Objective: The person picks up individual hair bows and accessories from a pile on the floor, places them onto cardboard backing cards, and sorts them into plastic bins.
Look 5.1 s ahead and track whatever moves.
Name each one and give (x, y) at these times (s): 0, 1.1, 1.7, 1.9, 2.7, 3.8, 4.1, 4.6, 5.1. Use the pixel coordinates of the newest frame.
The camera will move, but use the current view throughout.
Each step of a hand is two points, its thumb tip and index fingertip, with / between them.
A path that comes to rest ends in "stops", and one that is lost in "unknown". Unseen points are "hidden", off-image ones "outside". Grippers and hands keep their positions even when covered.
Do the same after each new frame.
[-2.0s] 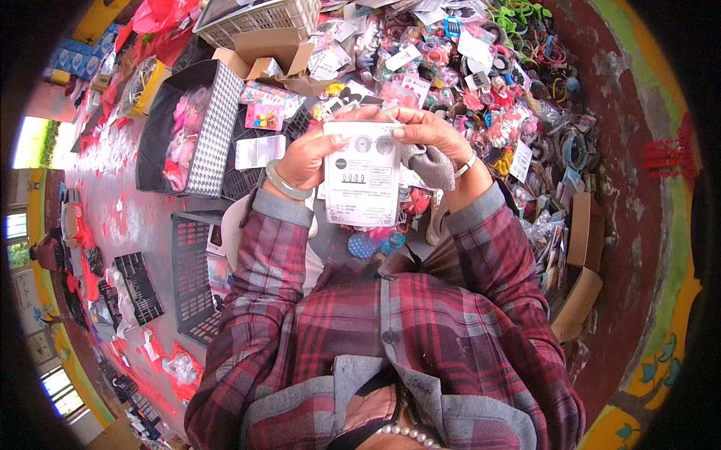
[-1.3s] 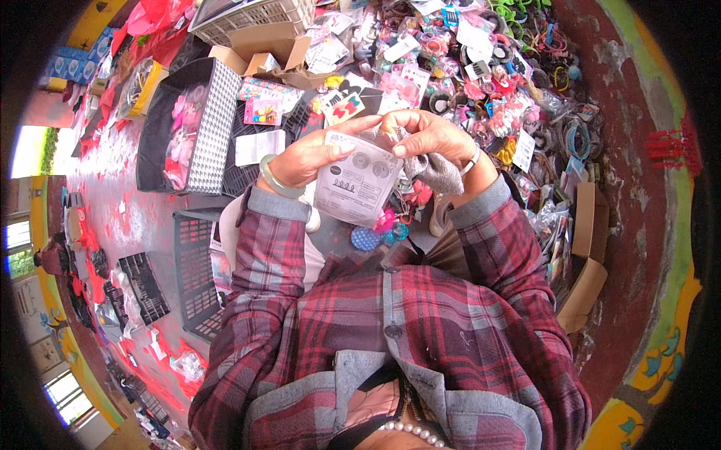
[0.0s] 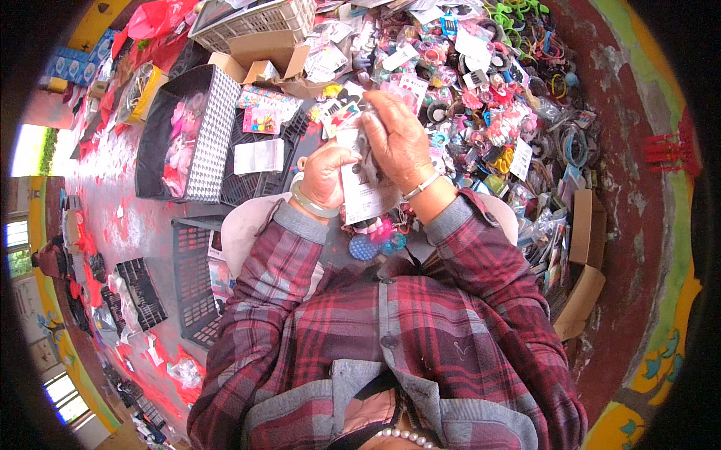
gray wiping cloth: (370, 157) (382, 138) (399, 120) (338, 153) (386, 164) (360, 166) (372, 164) (382, 154) (413, 129)
white packet of cat-face hair pads: (365, 180) (362, 161) (331, 129) (334, 118) (325, 107) (371, 111) (372, 179) (376, 185) (373, 168)
left hand: (349, 152)/(367, 121) (337, 129)/(355, 106) (295, 105)/(313, 85) (302, 106)/(327, 90) (263, 95)/(298, 72) (326, 112)/(368, 100) (355, 127)/(381, 113) (383, 178)/(397, 131) (373, 170)/(391, 127)
right hand: (368, 117)/(371, 95) (376, 100)/(372, 98) (403, 89)/(397, 83) (343, 136)/(342, 114) (374, 123)/(367, 126) (351, 137)/(346, 103) (362, 128)/(359, 99) (375, 119)/(365, 110) (411, 98)/(406, 107)

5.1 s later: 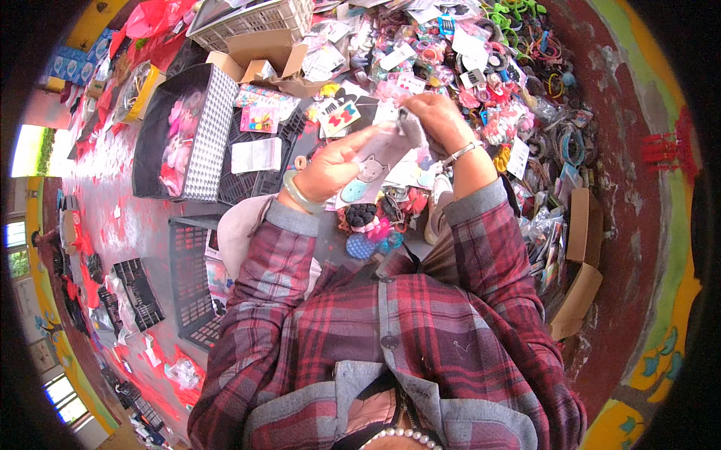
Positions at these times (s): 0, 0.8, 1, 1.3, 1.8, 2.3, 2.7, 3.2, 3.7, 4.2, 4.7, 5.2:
gray wiping cloth: (410, 127) (388, 118) (420, 110) (419, 100) (399, 116) (407, 113) (437, 98) (392, 125) (380, 127) (382, 119) (410, 101) (335, 146)
white packet of cat-face hair pads: (371, 165) (365, 152) (357, 145) (356, 140) (372, 153) (375, 156) (358, 147) (364, 158) (361, 186) (368, 185) (382, 168) (332, 108)
left hand: (371, 167)/(389, 124) (354, 147)/(361, 96) (337, 134)/(340, 88) (331, 124)/(335, 89) (357, 134)/(366, 110) (362, 137)/(371, 115) (337, 127)/(346, 104) (353, 139)/(363, 113) (364, 164)/(378, 147) (371, 161)/(383, 150) (375, 161)/(388, 160) (315, 113)/(338, 104)
right hand: (409, 96)/(404, 105) (393, 89)/(394, 88) (421, 84)/(408, 85) (443, 74)/(410, 76) (391, 110)/(392, 93) (409, 100)/(411, 89) (449, 81)/(444, 77) (385, 116)/(381, 95) (372, 141)/(363, 115) (375, 125)/(373, 110) (416, 88)/(418, 80) (339, 158)/(332, 124)

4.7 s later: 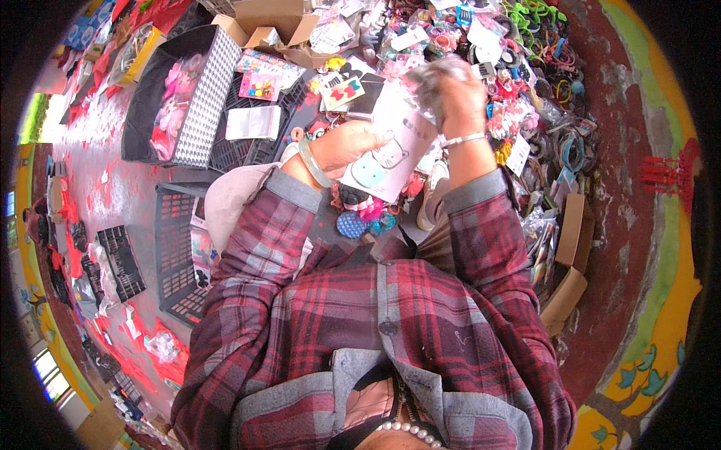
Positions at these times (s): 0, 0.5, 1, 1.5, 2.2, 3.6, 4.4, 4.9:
gray wiping cloth: (428, 82) (344, 118) (398, 89) (359, 106) (400, 98) (382, 95) (398, 139) (372, 154)
white packet of cat-face hair pads: (391, 146) (344, 79) (320, 76) (356, 73) (324, 79) (388, 66) (324, 68) (284, 153)
left hand: (384, 138)/(397, 139) (326, 81)/(352, 75) (288, 70)/(315, 57) (339, 86)/(363, 75) (324, 79)/(336, 72) (372, 98)/(384, 78) (308, 90)/(325, 59) (191, 177)/(235, 140)
right hand: (436, 70)/(440, 63) (346, 131)/(345, 94) (399, 98)/(397, 75) (353, 115)/(355, 78) (406, 104)/(395, 68) (374, 107)/(376, 72) (397, 103)/(388, 101) (382, 156)/(343, 146)

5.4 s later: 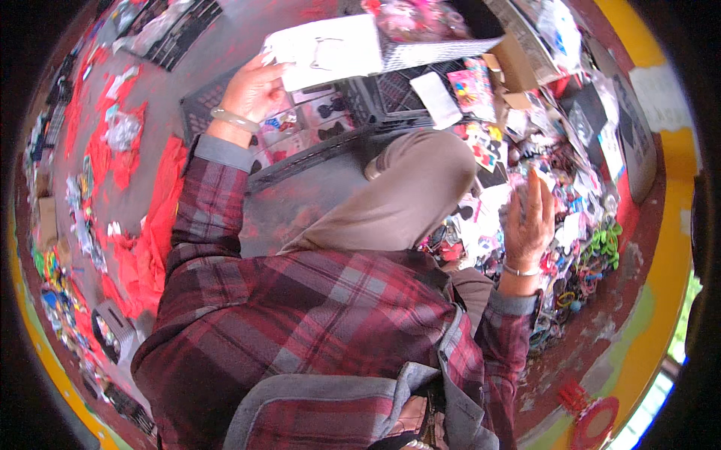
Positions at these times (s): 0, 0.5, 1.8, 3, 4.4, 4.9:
gray wiping cloth: hidden hidden hidden (551, 278) (551, 227) (551, 215)
white packet of cat-face hair pads: (324, 52) (275, 149) hidden hidden hidden hidden
pink packet of black rectangular hair pads: (465, 186) (465, 186) (465, 186) (465, 186) (582, 236) (557, 236)
left hand: (287, 68)/(294, 56) (256, 163)/(261, 154) (301, 169)/(305, 165) (458, 181)/(452, 185) (559, 185)/(575, 211) (558, 200)/(564, 212)
right hand: (519, 195)/(532, 172) (504, 209)/(511, 193) (489, 222)/(493, 210) (574, 264)/(570, 256) (539, 229)/(564, 211) (564, 212)/(578, 207)

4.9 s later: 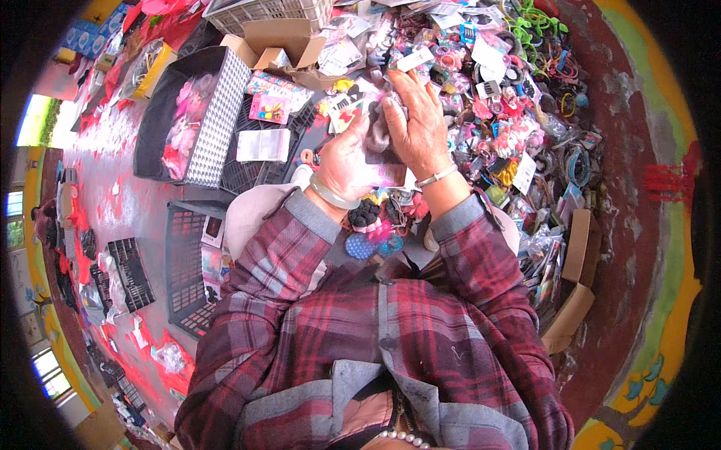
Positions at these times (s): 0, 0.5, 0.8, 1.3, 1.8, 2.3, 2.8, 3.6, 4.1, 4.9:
gray wiping cloth: (379, 126) (372, 152) (413, 117) (361, 136) (382, 132) (418, 129) (342, 170) (355, 179) (350, 172) (418, 166)
pink packet of black rectangular hair pads: (381, 152) (376, 160) (376, 127) (361, 122) (381, 137) (378, 115) (369, 108) (389, 115) (367, 108) (349, 112)
left hand: (357, 111)/(387, 102) (350, 109)/(390, 105) (354, 114)/(373, 98) (319, 102)/(366, 96) (362, 122)/(383, 108) (375, 115)/(350, 80) (325, 103)/(363, 97) (338, 108)/(372, 97) (317, 102)/(361, 100) (323, 111)/(355, 93)
right hand: (384, 104)/(395, 75) (372, 123)/(372, 86) (432, 89)/(429, 87) (352, 149)/(347, 113) (397, 97)/(398, 77) (419, 97)/(403, 97) (344, 155)/(344, 116) (355, 145)/(349, 106) (347, 157)/(339, 121) (408, 122)/(395, 125)

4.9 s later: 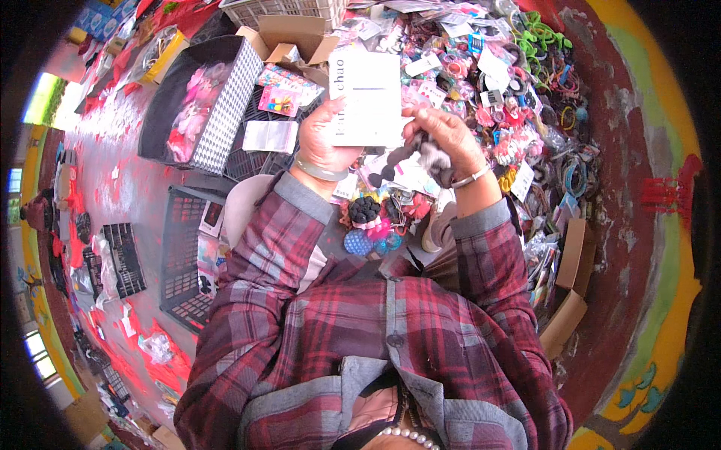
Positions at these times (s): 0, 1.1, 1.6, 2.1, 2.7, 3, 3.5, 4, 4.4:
gray wiping cloth: (426, 157) (432, 186) (431, 209) (428, 211) (420, 196) (409, 206) (399, 208) (387, 137) (406, 145)
pink packet of black rectangular hair pads: (366, 99) (201, 266) (241, 263) (243, 264) (243, 264) hidden hidden hidden hidden
packet of black bow-shaped hair pads: (382, 175) (382, 175) (382, 175) (382, 175) (382, 175) (382, 175) (379, 179) (352, 110) (336, 110)
clear packet of colorful hair clips: hidden hidden (230, 258) (230, 258) (229, 254) (177, 142) hidden hidden hidden
left hand: (342, 97)/(371, 84) (222, 266)/(218, 257) (261, 278)/(260, 267) (254, 264)/(247, 253) (235, 259)/(235, 254) (167, 169)/(169, 155) (298, 112)/(312, 108) (313, 100)/(343, 112) (317, 94)/(342, 86)
right hand: (419, 115)/(406, 118) (421, 153)/(419, 156) (417, 166)/(416, 170) (410, 169)/(411, 174) (420, 182)/(412, 175) (411, 189)/(411, 186) (398, 184)/(400, 182) (389, 113)/(388, 110) (410, 118)/(411, 108)

